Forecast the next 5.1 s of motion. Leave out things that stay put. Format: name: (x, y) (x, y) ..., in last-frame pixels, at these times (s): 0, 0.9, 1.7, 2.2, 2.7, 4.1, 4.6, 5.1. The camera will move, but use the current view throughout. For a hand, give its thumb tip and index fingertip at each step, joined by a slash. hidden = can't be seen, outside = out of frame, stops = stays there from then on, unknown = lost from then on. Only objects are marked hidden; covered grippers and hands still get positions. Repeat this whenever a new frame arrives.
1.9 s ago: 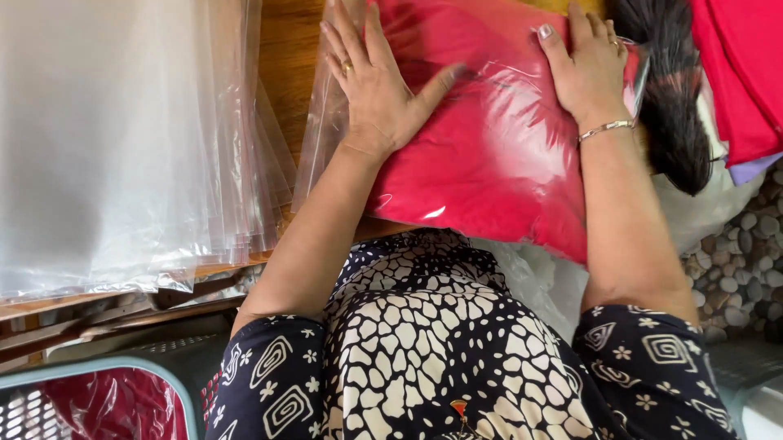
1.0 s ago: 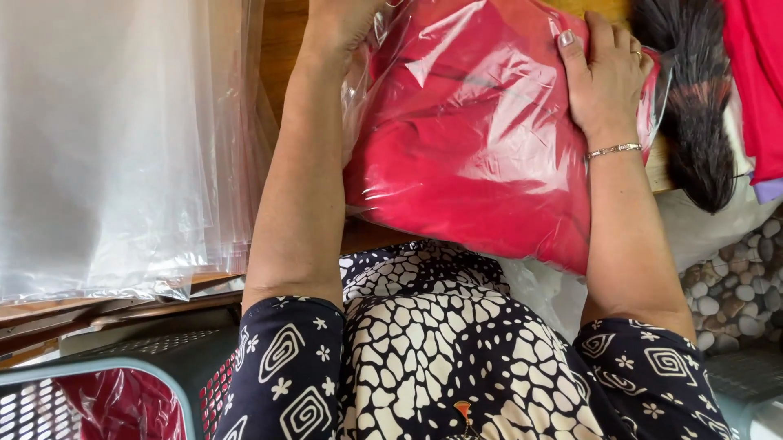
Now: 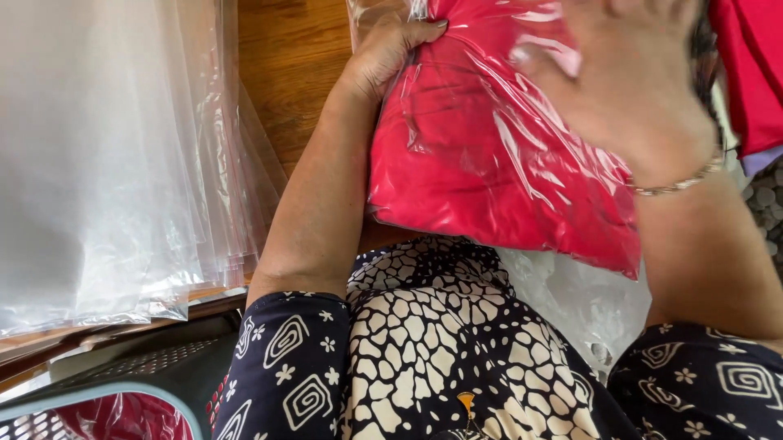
red garment in clear plastic bag: (508, 128) (517, 110) (515, 110) (515, 110) (515, 108) (506, 109) (505, 114) (520, 119)
left hand: (448, 30)/(448, 11) (441, 34)/(440, 29) (446, 5)/(453, 10) (425, 1)/(412, 7) outside unknown
right hand: (510, 48)/outside (425, 73)/outside (420, 75)/outside (421, 78)/outside (421, 77)/outside (416, 75)/outside (439, 71)/outside unknown

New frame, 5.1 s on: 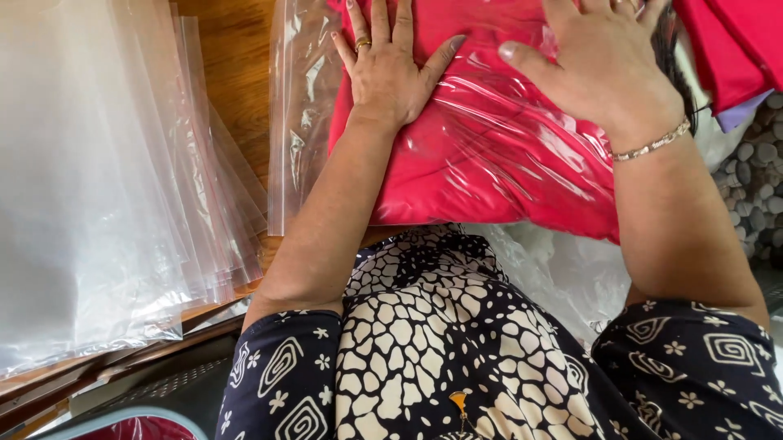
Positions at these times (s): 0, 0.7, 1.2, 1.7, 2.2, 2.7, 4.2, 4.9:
red garment in clear plastic bag: (483, 110) (471, 103) (471, 105) (460, 97) (460, 85) (445, 93) stops
left hand: (458, 41)/outside (467, 45)/outside (469, 51)/outside (459, 49)/outside (436, 62)/outside outside outside outside

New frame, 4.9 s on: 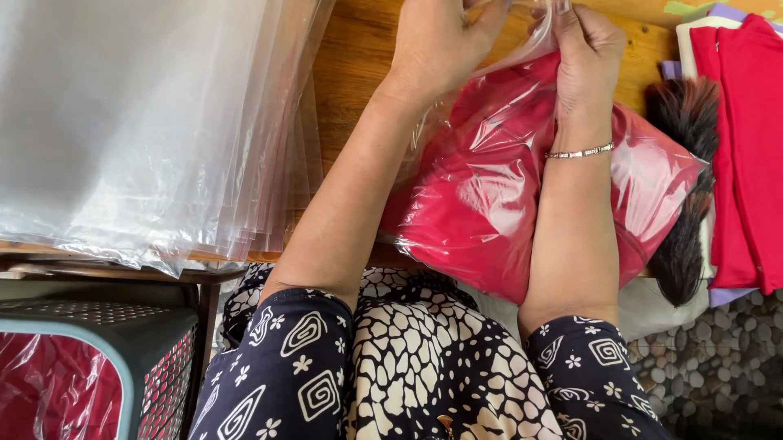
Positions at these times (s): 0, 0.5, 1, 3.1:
red garment in clear plastic bag: (529, 171) (529, 168) (530, 168) (546, 173)
left hand: outside/(488, 13) (526, 43)/(513, 11) outside (508, 24)/(491, 35)
right hand: (555, 2)/(548, 24) outside/(580, 45) (531, 16)/(532, 17) unknown

